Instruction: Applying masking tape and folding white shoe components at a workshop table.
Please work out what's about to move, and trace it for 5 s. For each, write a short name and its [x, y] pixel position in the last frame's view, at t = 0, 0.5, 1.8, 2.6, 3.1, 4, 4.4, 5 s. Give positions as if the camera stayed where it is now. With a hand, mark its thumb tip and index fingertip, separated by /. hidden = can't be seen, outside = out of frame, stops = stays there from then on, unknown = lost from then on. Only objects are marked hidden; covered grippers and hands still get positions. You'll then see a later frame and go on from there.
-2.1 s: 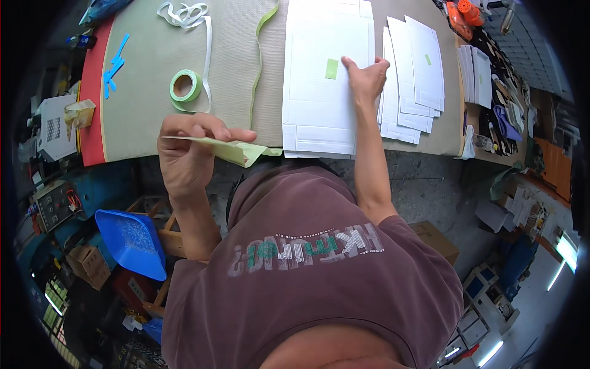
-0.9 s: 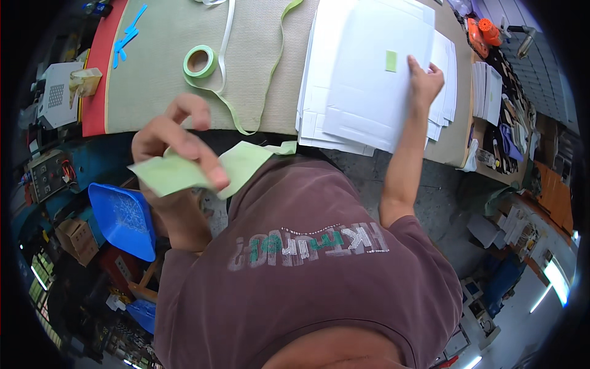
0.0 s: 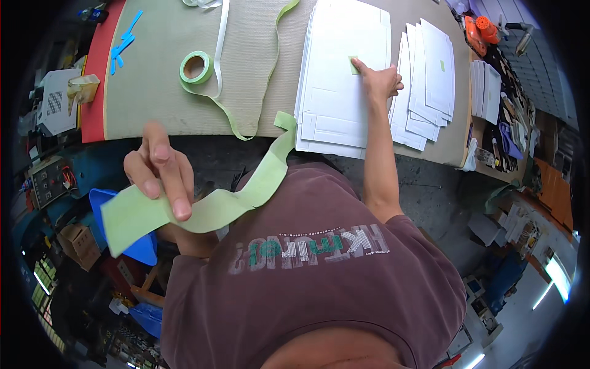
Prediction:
green masking tape strip: [203, 210] [286, 107] [272, 119] [275, 107] [221, 159] [274, 110] [248, 111] [275, 114]
white cardboard sheet: [345, 74] [430, 78] hidden hidden hidden hidden hidden hidden
white cardboard sheet: hidden [357, 79] [393, 70] [430, 72] [430, 72] hidden hidden hidden
white cardboard sheet: hidden hidden hidden hidden hidden [341, 76] [341, 76] [415, 76]
left hand: [144, 194]/[122, 128] [267, 96]/[272, 91] [255, 105]/[257, 91] [254, 93]/[255, 84] [190, 149]/[175, 90] [264, 89]/[266, 83] [239, 114]/[232, 78] [260, 93]/[265, 86]
right hand: [354, 60]/[383, 66] [439, 62]/[453, 70] [419, 60]/[437, 73] [291, 81]/[285, 76] [357, 63]/[388, 67] [330, 87]/[333, 73] [342, 60]/[354, 58] [437, 59]/[455, 68]

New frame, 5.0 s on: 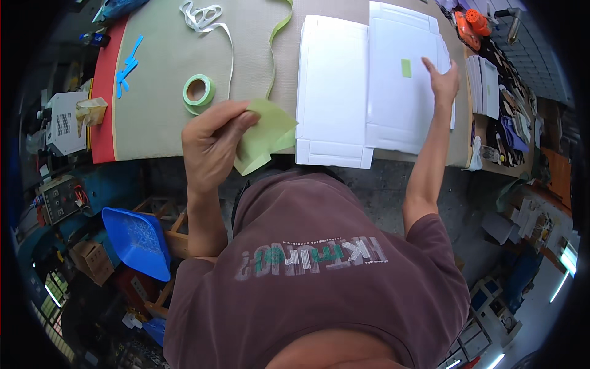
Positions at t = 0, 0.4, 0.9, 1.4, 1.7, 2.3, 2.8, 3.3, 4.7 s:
green masking tape strip: [265, 134] [245, 133] [161, 216] [281, 146] [219, 218] [245, 151] [249, 129] [208, 132] [254, 143]
white cardboard sheet: [404, 78] [428, 74] [428, 74] hidden hidden hidden hidden hidden hidden
white cardboard sheet: hidden hidden hidden [336, 86] [336, 86] [376, 81] [425, 72] [425, 72] hidden
left hand: [249, 117]/[253, 109] [235, 105]/[238, 94] [83, 210]/[83, 202] [282, 122]/[281, 116] [160, 217]/[153, 170] [210, 138]/[214, 132] [240, 106]/[242, 97] [198, 171]/[171, 94] [235, 129]/[235, 116]
right hand: [423, 57]/[443, 63] [355, 92]/[360, 88] [346, 76]/[378, 79] [307, 144]/[302, 134] [338, 77]/[359, 74] [395, 65]/[419, 74] [364, 76]/[368, 68] [344, 76]/[372, 78] [375, 69]/[395, 75]

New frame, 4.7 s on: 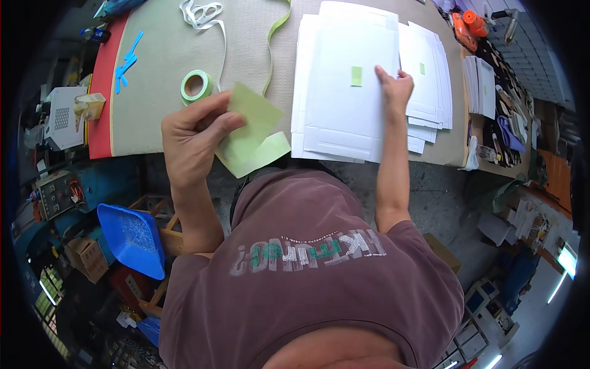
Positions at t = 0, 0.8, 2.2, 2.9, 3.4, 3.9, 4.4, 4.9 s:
green masking tape strip: [251, 129] [215, 162] [250, 121] [189, 200] [213, 145] [270, 110] [258, 110] [234, 110]
white cardboard sheet: [352, 81] [423, 70] hidden hidden hidden hidden hidden hidden
white cardboard sheet: hidden hidden [359, 86] [420, 78] [420, 78] hidden hidden hidden
white cardboard sheet: hidden hidden [334, 86] [334, 86] [334, 86] [398, 77] [419, 72] [419, 72]
white cardboard sheet: hidden hidden hidden hidden hidden [335, 86] [335, 86] [363, 80]
left hand: [232, 114]/[233, 100] [183, 145]/[166, 108] [219, 107]/[220, 91] [120, 207]/[114, 178] [182, 133]/[190, 117] [252, 100]/[252, 89] [253, 88]/[250, 74] [223, 112]/[217, 89]
right hand: [375, 67]/[395, 75] [346, 78]/[363, 81] [378, 69]/[403, 77] [338, 72]/[355, 75] [337, 74]/[367, 84] [423, 68]/[448, 77] [336, 67]/[341, 62] [390, 69]/[415, 75]

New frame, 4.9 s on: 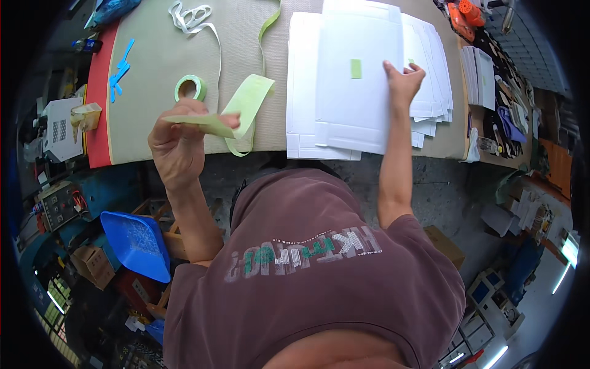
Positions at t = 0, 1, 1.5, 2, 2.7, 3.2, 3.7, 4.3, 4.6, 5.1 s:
green masking tape strip: [221, 122] [208, 186] [284, 135] [175, 170] [270, 138] [197, 163] [262, 129] [197, 116] [203, 125] [261, 116]
white cardboard sheet: [358, 76] [421, 66] hidden hidden hidden hidden hidden hidden hidden hidden
white cardboard sheet: hidden hidden hidden hidden [319, 78] [319, 78] [407, 64] [416, 60] [416, 60] hidden
white cardboard sheet: hidden hidden hidden hidden hidden hidden [326, 83] [326, 83] [328, 82] [409, 65]
left hand: [211, 125]/[203, 103] [147, 199]/[142, 179] [269, 118]/[270, 109] [122, 201]/[94, 162] [264, 108]/[263, 100] [181, 132]/[168, 106] [248, 114]/[244, 88] [180, 135]/[174, 125] [188, 116]/[180, 99] [264, 94]/[262, 86]
right hand: [385, 63]/[411, 68] [340, 71]/[370, 70] [321, 104]/[312, 75] [343, 73]/[365, 71] [287, 118]/[286, 103] [340, 73]/[366, 72] [424, 41]/[432, 44] [353, 71]/[373, 76] [344, 68]/[374, 72] [310, 129]/[310, 116]

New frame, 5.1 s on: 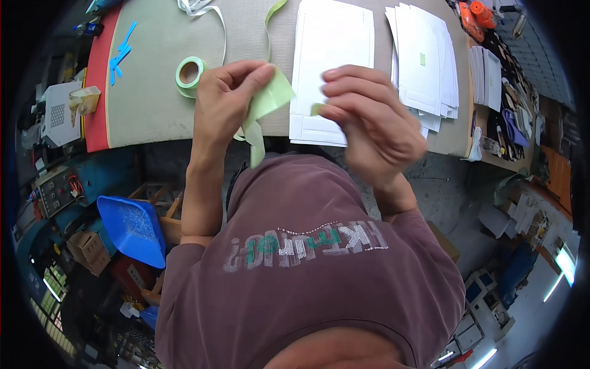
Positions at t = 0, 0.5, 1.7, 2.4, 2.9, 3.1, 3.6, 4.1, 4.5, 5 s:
green masking tape strip: [267, 100] [220, 108] [213, 115] [277, 98] [212, 86] [215, 119] [291, 104] [190, 117] [231, 125] [290, 102]
left hand: [271, 76]/[269, 68] [198, 97]/[189, 66] [207, 108]/[206, 94] [262, 83]/[264, 67] [207, 84]/[204, 68] [201, 100]/[198, 84] [276, 92]/[279, 86] [167, 96]/[164, 75] [206, 81]/[208, 54] [288, 93]/[288, 80]
right hand: [321, 113]/[323, 100] [340, 63]/[374, 65] [340, 56]/[366, 65] [396, 27]/[420, 18] [342, 58]/[359, 55] [349, 57]/[377, 60] [333, 71]/[324, 46] [340, 57]/[364, 59] [340, 57]/[372, 61] [310, 88]/[301, 75]

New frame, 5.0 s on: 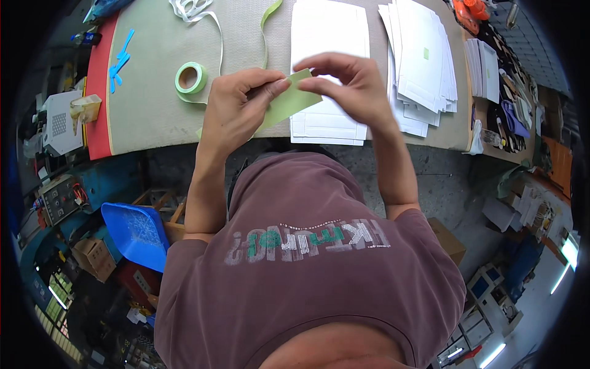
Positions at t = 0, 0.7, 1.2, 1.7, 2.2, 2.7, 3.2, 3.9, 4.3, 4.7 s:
green masking tape strip: [288, 100] [240, 104] [264, 100] [227, 115] [268, 104] [262, 101] [293, 104] [285, 106] [290, 99] [258, 86]
white cardboard sheet: [330, 65] [340, 69] [426, 60] [426, 60] [426, 60] [426, 60] hidden hidden hidden hidden
white cardboard sheet: hidden hidden [326, 67] [326, 67] [329, 73] [332, 71] [407, 37] [407, 37] hidden hidden
white cardboard sheet: hidden hidden hidden hidden hidden hidden [327, 62] [339, 68] [419, 51] [419, 51]
left hand: [285, 91]/[285, 79] [228, 90]/[228, 77] [271, 81]/[274, 70] [225, 118]/[225, 105] [264, 92]/[266, 82] [258, 87]/[259, 78] [292, 91]/[290, 78] [286, 107]/[286, 100] [291, 86]/[287, 71] [251, 73]/[247, 64]
right hand: [307, 85]/[298, 73] [363, 52]/[384, 58] [309, 84]/[309, 75] [327, 60]/[361, 58] [355, 55]/[372, 62] [374, 60]/[372, 63] [308, 93]/[304, 80] [354, 56]/[379, 61] [314, 74]/[311, 54] [326, 56]/[337, 50]

